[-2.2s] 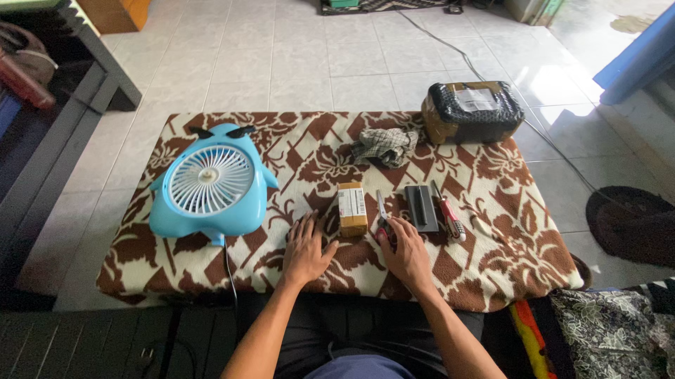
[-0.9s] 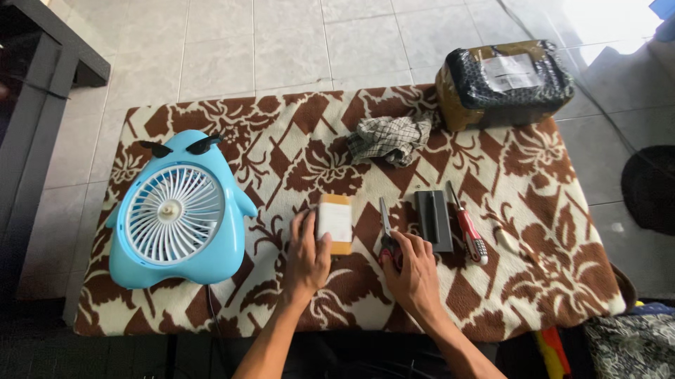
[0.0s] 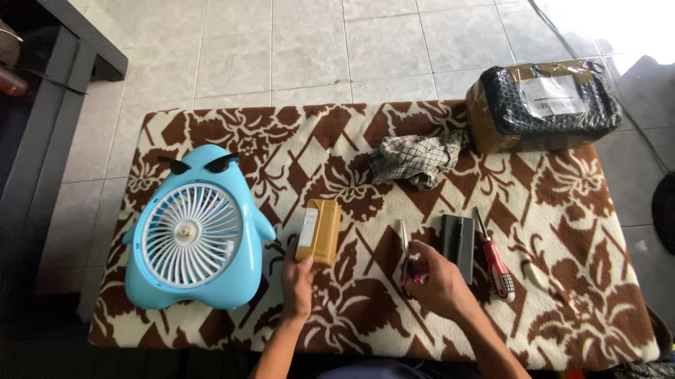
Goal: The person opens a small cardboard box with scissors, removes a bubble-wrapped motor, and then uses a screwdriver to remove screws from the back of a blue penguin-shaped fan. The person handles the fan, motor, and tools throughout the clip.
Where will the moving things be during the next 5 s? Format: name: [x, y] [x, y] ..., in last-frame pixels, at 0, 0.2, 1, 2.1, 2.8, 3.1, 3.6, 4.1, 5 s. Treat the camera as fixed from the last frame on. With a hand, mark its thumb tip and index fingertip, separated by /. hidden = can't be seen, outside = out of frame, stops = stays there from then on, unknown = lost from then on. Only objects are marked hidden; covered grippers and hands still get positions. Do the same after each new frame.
small taped cardboard box: [319, 232] [334, 239] [346, 277] [325, 244] [329, 245] [332, 247] [339, 251] [339, 251] [344, 252]
scissors with pink and black handles: [405, 260] [402, 267] [411, 297] [366, 320] [369, 297] [370, 300] [372, 310] [371, 307] [380, 307]
left hand: [309, 257]/[312, 235] [336, 275]/[329, 230] [340, 303]/[344, 253] [325, 263]/[332, 233] [343, 256]/[337, 237] [346, 258]/[343, 241] [350, 263]/[349, 248] [350, 262]/[350, 248] [357, 262]/[357, 250]
right hand: [410, 280]/[413, 242] [403, 288]/[401, 260] [417, 318]/[408, 278] [360, 329]/[379, 286] [368, 304]/[383, 273] [375, 305]/[385, 280] [370, 307]/[388, 275] [373, 306]/[388, 276] [388, 296]/[395, 275]

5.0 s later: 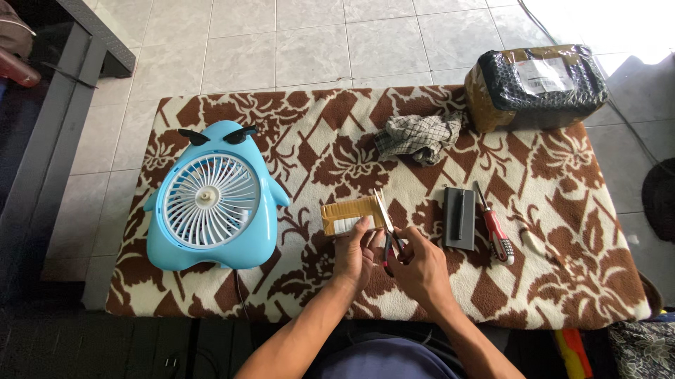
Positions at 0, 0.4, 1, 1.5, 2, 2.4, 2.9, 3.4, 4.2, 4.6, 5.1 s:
small taped cardboard box: [352, 215] [356, 217] [358, 218] [358, 219] [351, 216] [350, 215] [361, 215] [370, 225] [376, 212] stops
scissors with pink and black handles: [389, 232] [392, 230] [391, 234] [394, 234] [408, 231] [401, 244] [416, 256] stops
left hand: [365, 221]/[364, 215] [366, 220]/[365, 217] [370, 224]/[369, 218] [370, 226]/[371, 221] [348, 221]/[357, 216] [332, 202]/[356, 210] [343, 215]/[365, 232] [374, 259]/[382, 202] [372, 235]/[383, 202] [366, 229]/[373, 205] [372, 219]/[371, 217]
right hand: [393, 254]/[399, 235] [383, 252]/[405, 226] [393, 252]/[400, 240] [391, 253]/[402, 236] [398, 245]/[416, 235] [400, 263]/[406, 233] [365, 238]/[380, 203] [374, 255]/[381, 217] [376, 240]/[391, 214] [373, 243]/[388, 214] [371, 242]/[395, 213]

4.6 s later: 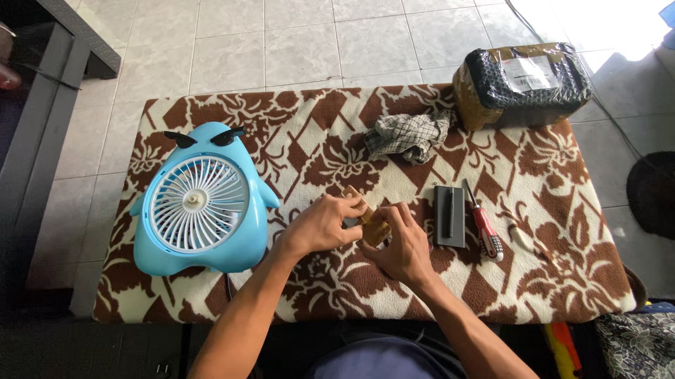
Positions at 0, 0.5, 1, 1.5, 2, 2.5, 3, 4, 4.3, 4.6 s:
small taped cardboard box: [364, 216] [364, 213] [352, 202] [350, 199] [348, 196] [348, 195] [346, 194] [357, 206] [366, 215] [366, 221]
scissors with pink and black handles: [401, 256] [401, 256] [398, 246] [400, 237] [378, 270] [372, 256] [372, 253] [371, 257] [375, 250] [377, 247]
left hand: [357, 230]/[364, 206] [363, 220]/[362, 218] [348, 215]/[346, 214] [352, 222]/[348, 219] [351, 217]/[346, 215] [351, 216]/[347, 215] [353, 222]/[352, 216] [360, 235]/[358, 233] [366, 250]/[364, 248] [368, 259]/[367, 254]
right hand: [364, 244]/[378, 214] [363, 242]/[385, 213] [392, 259]/[410, 240] [417, 255]/[412, 231] [386, 299]/[377, 280] [400, 268]/[376, 265] [389, 256]/[374, 261] [381, 266]/[378, 266] [383, 258]/[378, 258] [385, 253]/[388, 260]

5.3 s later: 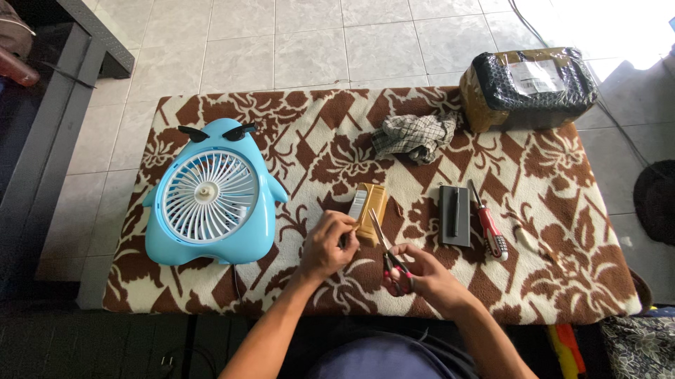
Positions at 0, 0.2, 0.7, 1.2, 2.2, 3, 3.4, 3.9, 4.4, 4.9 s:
small taped cardboard box: [367, 213] [366, 212] [365, 213] [360, 230] [347, 226] [350, 226] [352, 228] [363, 236] [364, 238] [363, 217]
scissors with pink and black handles: [389, 256] [423, 238] [397, 217] [392, 235] [392, 235] [392, 235] [392, 235] [392, 235] [399, 226] [433, 222]
bubble-wrapped motor: hidden hidden hidden hidden [351, 228] [351, 228] [351, 228] [364, 236] [365, 238] [368, 218]
left hand: [355, 229]/[350, 230] [345, 243]/[345, 228] [365, 200]/[366, 179] [362, 204]/[358, 202] [346, 194]/[347, 197] [349, 195]/[349, 200] [351, 195]/[352, 200] [336, 230]/[329, 228] [346, 262]/[357, 204] [377, 243]/[349, 192]
right hand: [393, 274]/[388, 261] [421, 248]/[426, 230] [398, 233]/[399, 205] [369, 214]/[370, 199] [373, 230]/[372, 206] [377, 220]/[375, 215] [381, 220]/[377, 219] [399, 235]/[408, 214] [401, 240]/[417, 227] [437, 237]/[439, 223]

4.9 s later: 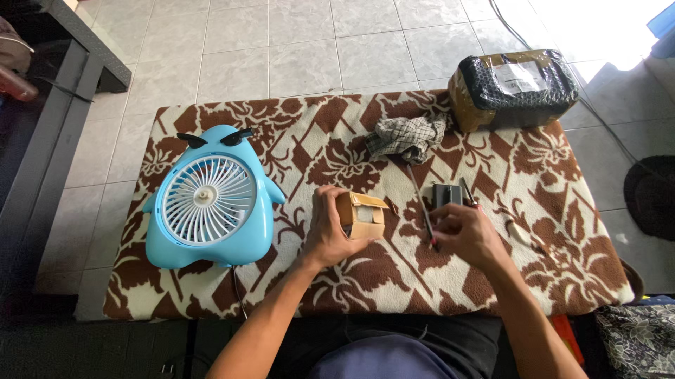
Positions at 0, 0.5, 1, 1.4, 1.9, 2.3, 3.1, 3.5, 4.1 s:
small taped cardboard box: [360, 216] [364, 210] [370, 206] [371, 205] [357, 200] [340, 211] [337, 228] stops
scissors with pink and black handles: [426, 216] [381, 242] [392, 241] [402, 244] [414, 242] [399, 221] [392, 214] stops
bubble-wrapped motor: [364, 215] [364, 209] [360, 206] [358, 203] [355, 200] [336, 208] [348, 232] stops
left hand: [374, 242]/[345, 192] [374, 224]/[339, 192] [373, 221]/[354, 195] [369, 225]/[357, 201] [361, 216]/[330, 194] [335, 223]/[312, 200] [332, 228]/[326, 227] [331, 209]/[328, 222] [327, 222]/[303, 210]
right hand: [432, 234]/[434, 221] [384, 264]/[385, 250] [396, 262]/[397, 248] [395, 266]/[397, 256] [407, 267]/[402, 258] [410, 246]/[411, 224] [362, 246]/[359, 245] [361, 259]/[353, 248] [364, 232]/[364, 229]

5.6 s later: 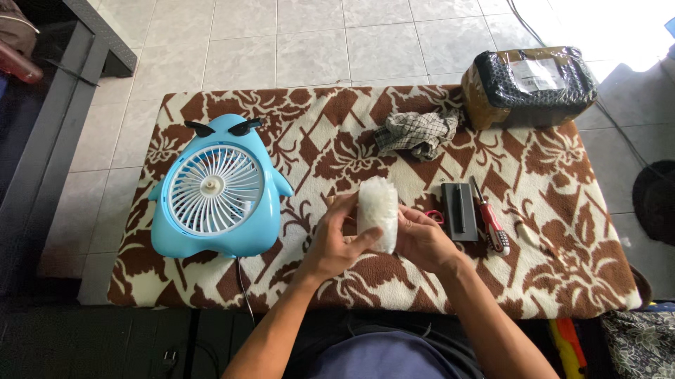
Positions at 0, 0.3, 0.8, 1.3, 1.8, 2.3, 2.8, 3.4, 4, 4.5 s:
bubble-wrapped motor: [378, 215] [380, 213] [382, 213] [378, 212] [389, 215] [395, 212] [392, 213] [388, 208] [389, 203] [391, 193]
left hand: [380, 235]/[371, 196] [387, 229]/[371, 203] [389, 253]/[371, 197] [385, 233]/[362, 223] [394, 236]/[378, 231] [383, 234]/[373, 214] [387, 233]/[380, 211] [371, 210]/[367, 207] [365, 199]/[366, 199] [357, 198]/[361, 201]
right hand: [400, 217]/[378, 205] [392, 213]/[386, 187] [394, 217]/[383, 213] [396, 219]/[399, 218] [410, 210]/[401, 213] [416, 201]/[405, 199] [408, 209]/[400, 206] [408, 204]/[402, 205] [410, 199]/[404, 194] [401, 205]/[416, 184]

